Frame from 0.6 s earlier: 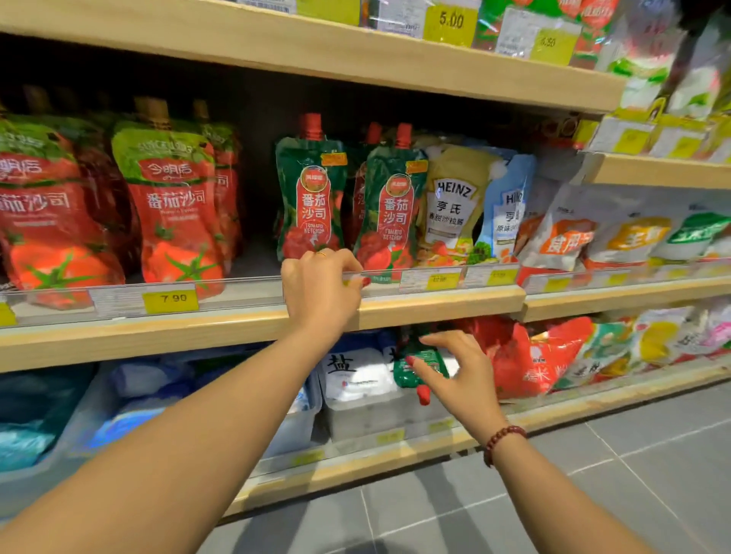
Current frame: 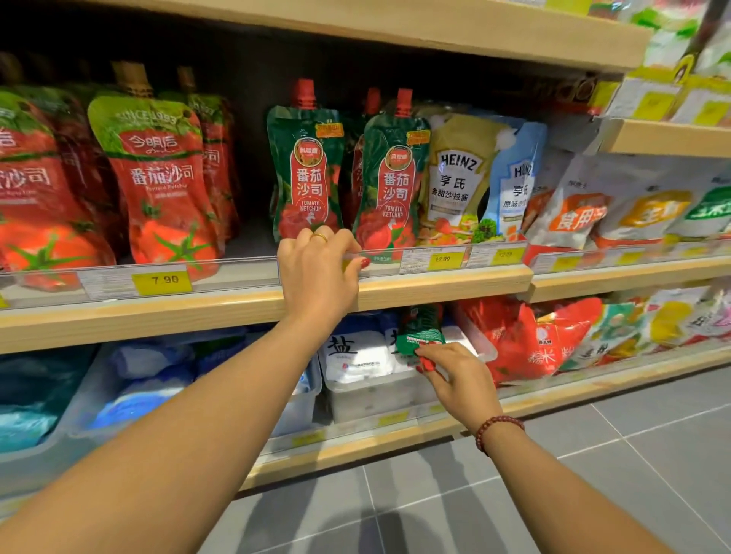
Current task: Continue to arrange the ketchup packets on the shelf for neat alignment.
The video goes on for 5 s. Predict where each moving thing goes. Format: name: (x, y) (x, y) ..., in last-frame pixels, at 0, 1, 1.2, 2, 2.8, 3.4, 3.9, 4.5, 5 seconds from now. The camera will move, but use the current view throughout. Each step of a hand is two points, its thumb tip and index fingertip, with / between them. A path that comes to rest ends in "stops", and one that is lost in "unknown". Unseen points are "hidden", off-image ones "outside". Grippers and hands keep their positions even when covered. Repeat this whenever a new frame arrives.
dark green ketchup pouch with red cap: (419, 328) (361, 230) (331, 205) (331, 159) (303, 186) (301, 186) (284, 181) stops
left hand: (360, 253)/(353, 250) (371, 282)/(358, 222) (341, 248)/(327, 194) (286, 248)/(269, 236) (291, 245)/(263, 257) (281, 248)/(265, 256) (97, 235)/(88, 242) (18, 241)/outside (73, 242)/(50, 187)
right hand: (427, 367)/(417, 349) (367, 118)/(363, 96) (343, 146)/(363, 116) (325, 162)/(323, 153) (297, 194)/(310, 193) (299, 200)/(325, 192) (133, 209)/(138, 187) (23, 252)/(65, 190) (211, 196)/(214, 166)

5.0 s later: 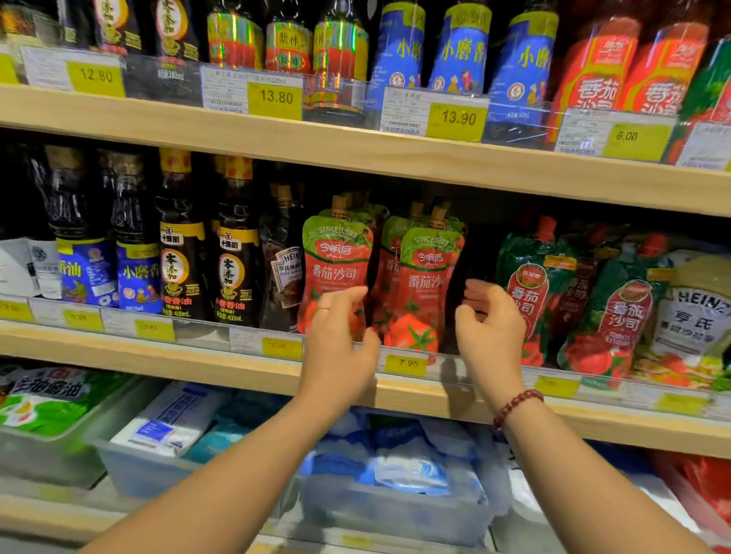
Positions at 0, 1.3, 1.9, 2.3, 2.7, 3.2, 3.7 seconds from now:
dark green ketchup pouch with red cap: (527, 299) (527, 299) (519, 298) (517, 300) (513, 299) stops
left hand: (370, 326)/(368, 285) (454, 327)/(457, 301) (520, 340)/(486, 305) (517, 340)/(485, 312) (512, 340)/(483, 316) (619, 341)/(579, 299) (614, 348)/(581, 315)
right hand: (464, 304)/(466, 279) (551, 334)/(549, 315) (544, 359)/(550, 381) (543, 361)/(550, 383) (580, 364)/(577, 384) (610, 370)/(624, 389) (610, 372)/(624, 390)

